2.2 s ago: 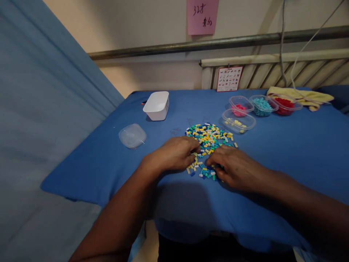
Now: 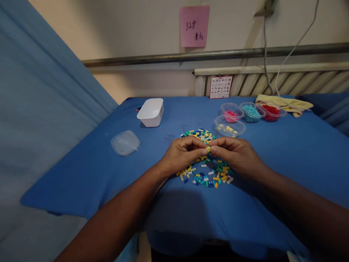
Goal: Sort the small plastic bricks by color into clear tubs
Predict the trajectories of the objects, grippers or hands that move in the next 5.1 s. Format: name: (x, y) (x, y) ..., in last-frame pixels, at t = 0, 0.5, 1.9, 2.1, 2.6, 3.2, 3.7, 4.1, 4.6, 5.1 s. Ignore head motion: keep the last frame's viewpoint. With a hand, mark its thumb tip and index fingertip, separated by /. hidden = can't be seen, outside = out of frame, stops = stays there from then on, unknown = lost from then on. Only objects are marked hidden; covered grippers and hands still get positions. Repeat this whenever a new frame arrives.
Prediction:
small yellow brick: (208, 149) (210, 150) (205, 159) (201, 158) hidden hidden hidden (206, 149) (207, 152) (209, 153)
left hand: (211, 153)/(207, 150) (212, 154)/(208, 152) (189, 166)/(194, 166) (196, 158)/(198, 159) (195, 150)/(193, 150) (201, 152)/(198, 149) (201, 153)/(199, 150) (209, 153)/(205, 148) (211, 156)/(204, 153) (213, 155)/(204, 151)
right hand: (209, 149)/(208, 149) (210, 150)/(210, 151) (210, 162)/(204, 163) (206, 162)/(203, 161) (196, 178)/(191, 181) (200, 178)/(198, 182) (203, 173)/(200, 176) (208, 150)/(206, 150) (207, 155)/(206, 151) (208, 155)/(210, 153)

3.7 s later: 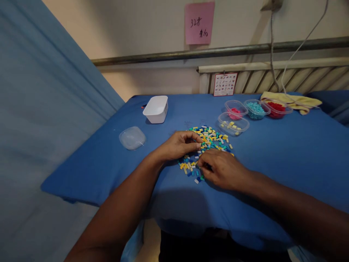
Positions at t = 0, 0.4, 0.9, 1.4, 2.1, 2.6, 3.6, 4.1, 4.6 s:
left hand: (204, 147)/(202, 145) (212, 146)/(208, 143) (213, 150)/(207, 147) (216, 148)/(207, 145) (180, 151)/(187, 151) unknown
right hand: (205, 167)/(202, 169) (211, 145)/(209, 144) (210, 148)/(209, 145) (211, 149)/(213, 147) (240, 123)/(239, 119) (222, 146)/(217, 147) (217, 153)/(210, 153) (212, 149)/(205, 146) (215, 144)/(207, 139)

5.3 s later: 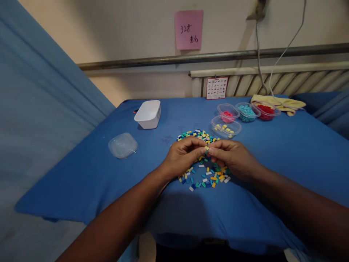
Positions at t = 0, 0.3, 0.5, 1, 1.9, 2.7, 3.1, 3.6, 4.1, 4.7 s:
small yellow brick: (207, 148) (208, 152) (209, 154) (212, 143) hidden hidden hidden hidden hidden hidden
left hand: (209, 151)/(207, 149) (209, 155)/(210, 154) (210, 155)/(210, 154) (201, 148)/(205, 142) (182, 161)/(184, 160) (205, 148)/(203, 148) (199, 144)/(200, 144) (185, 150)/(188, 152) (191, 152)/(191, 153) (212, 151)/(208, 152)
right hand: (206, 150)/(208, 154) (206, 154)/(210, 160) (206, 155)/(211, 161) (212, 143)/(211, 143) (211, 153)/(206, 153) (206, 157)/(203, 156) (212, 151)/(207, 149) (227, 136)/(223, 133) (211, 156)/(205, 153) (209, 154)/(204, 153)

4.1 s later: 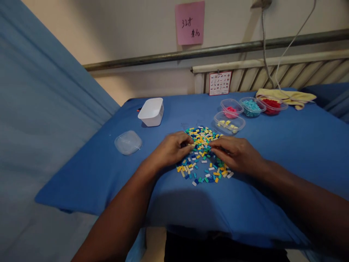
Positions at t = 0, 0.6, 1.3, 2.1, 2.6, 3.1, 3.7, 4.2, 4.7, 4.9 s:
left hand: (194, 147)/(193, 149) (214, 146)/(210, 147) (187, 137)/(189, 138) (196, 149)/(197, 146) (211, 150)/(210, 146) (212, 145)/(208, 140) (212, 148)/(208, 145) (212, 149)/(208, 145) (213, 152)/(207, 148) (213, 149)/(210, 145)
right hand: (213, 151)/(207, 149) (211, 149)/(206, 148) (240, 119)/(235, 117) (213, 149)/(207, 148) (210, 149)/(207, 149) (210, 146)/(209, 147) (207, 147)/(209, 151) (209, 146)/(210, 151) (208, 149)/(210, 151) (209, 146)/(212, 149)

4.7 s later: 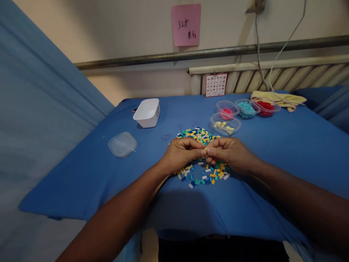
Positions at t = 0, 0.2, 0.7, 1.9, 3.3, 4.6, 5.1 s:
small yellow brick: hidden hidden hidden hidden (219, 152) (218, 152) (223, 141)
left hand: (210, 155)/(203, 151) (210, 151)/(206, 147) (181, 157)/(181, 157) (175, 177)/(182, 176) (206, 154)/(207, 153) (193, 158)/(194, 159) (227, 141)/(223, 141)
right hand: (205, 151)/(207, 154) (205, 148)/(208, 152) (227, 126)/(229, 125) (210, 175)/(201, 172) (221, 158)/(215, 157) (221, 154)/(218, 155) (223, 144)/(223, 143)

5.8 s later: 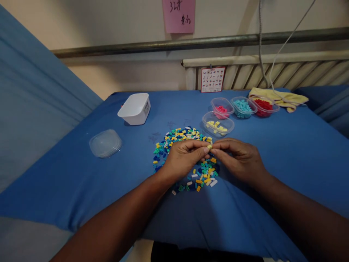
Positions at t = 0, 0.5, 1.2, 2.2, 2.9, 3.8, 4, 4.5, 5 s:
small yellow brick: hidden hidden hidden hidden (208, 156) (204, 157) (203, 157) (206, 151) (206, 148)
left hand: (212, 149)/(211, 147) (212, 151)/(210, 147) (184, 128)/(186, 127) (177, 133)/(181, 133) (173, 152)/(179, 155) (186, 155)/(193, 154) (187, 155)/(192, 156) (208, 144)/(204, 140) (210, 144)/(204, 143)
right hand: (213, 152)/(210, 152) (212, 154)/(209, 152) (228, 128)/(225, 122) (204, 158)/(202, 159) (212, 160)/(207, 160) (209, 161)/(202, 160) (209, 161)/(203, 161) (205, 155)/(204, 153) (208, 151)/(207, 151)

